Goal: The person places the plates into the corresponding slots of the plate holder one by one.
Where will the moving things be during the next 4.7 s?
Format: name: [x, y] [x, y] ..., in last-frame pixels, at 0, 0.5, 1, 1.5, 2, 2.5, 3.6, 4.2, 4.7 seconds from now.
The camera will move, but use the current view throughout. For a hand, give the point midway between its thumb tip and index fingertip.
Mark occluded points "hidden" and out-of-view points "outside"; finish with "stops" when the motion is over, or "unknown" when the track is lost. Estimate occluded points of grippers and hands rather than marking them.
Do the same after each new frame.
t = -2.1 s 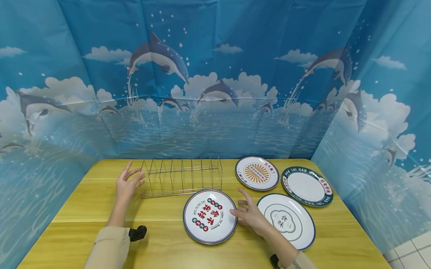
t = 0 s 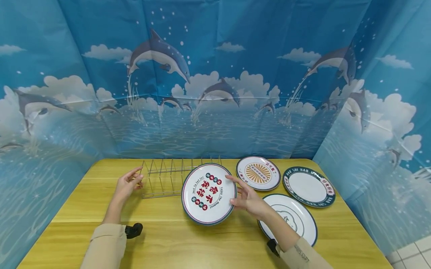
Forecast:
white plate with red characters and coloured dots: [209, 194] [186, 165] [165, 156] [160, 158] [158, 166] stops
right hand: [234, 188] [205, 160] [173, 152] [159, 157] [154, 169] [154, 172] [251, 163] [319, 197] [328, 213]

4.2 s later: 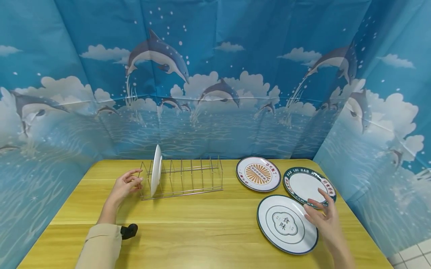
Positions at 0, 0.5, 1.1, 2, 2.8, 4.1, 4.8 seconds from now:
white plate with green flower emblem: [288, 224] [288, 224] [287, 224] [284, 220] [278, 198] [180, 153] [168, 159]
right hand: [319, 198] [329, 215] [315, 222] [312, 218] [307, 197] [195, 148] [170, 157]

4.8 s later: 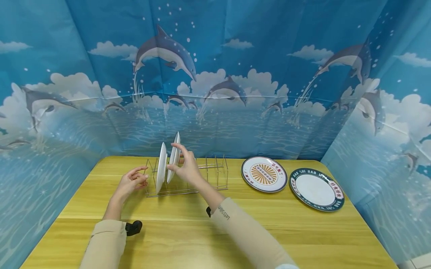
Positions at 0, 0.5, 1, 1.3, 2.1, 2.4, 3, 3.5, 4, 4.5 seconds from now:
white plate with green flower emblem: [174, 157] [172, 166] stops
right hand: [176, 155] [172, 165] [172, 167] [186, 160] [295, 167] [327, 174] [356, 189] [348, 195] [338, 199] [341, 199]

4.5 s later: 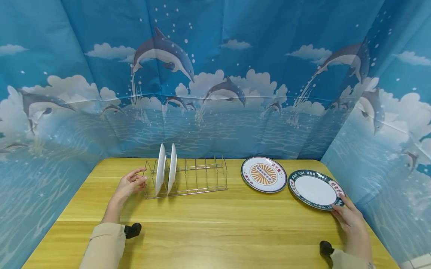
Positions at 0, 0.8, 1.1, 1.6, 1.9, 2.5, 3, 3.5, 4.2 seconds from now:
plate with dark green lettered rim: [316, 190] [318, 192] [321, 189] [303, 166] [270, 157] [213, 152] [193, 153] [183, 161] [183, 168]
right hand: [341, 199] [346, 199] [349, 195] [330, 171] [297, 160] [235, 149] [205, 150] [187, 161] [185, 169]

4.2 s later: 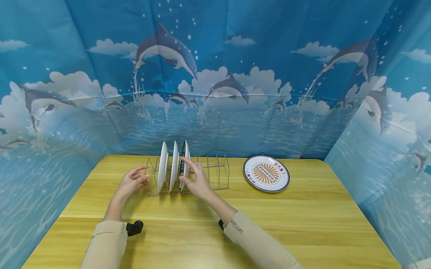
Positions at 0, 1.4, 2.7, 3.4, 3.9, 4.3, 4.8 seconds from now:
white plate with orange sunburst: [266, 173] [266, 173] [264, 175] [262, 177] [264, 159] [242, 145] [208, 149]
right hand: [187, 167] [296, 170] [286, 180] [285, 176] [289, 160] [268, 145] [225, 147]

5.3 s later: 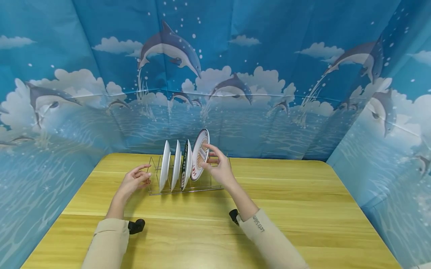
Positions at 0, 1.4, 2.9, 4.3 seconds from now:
white plate with red characters and coloured dots: [165, 166] [165, 166] [197, 183] [197, 183]
white plate with green flower emblem: [176, 166] [176, 166] [209, 174] [208, 174]
plate with dark green lettered rim: [186, 165] [186, 165] [218, 168] [218, 168]
white plate with orange sunburst: [200, 155] [197, 164] [226, 160] [226, 160]
metal wire plate rack: [191, 176] [191, 176] [212, 185] [213, 185]
left hand: [157, 169] [157, 169] [201, 199] [190, 181]
right hand: [208, 154] [231, 165] [251, 150] [200, 198]

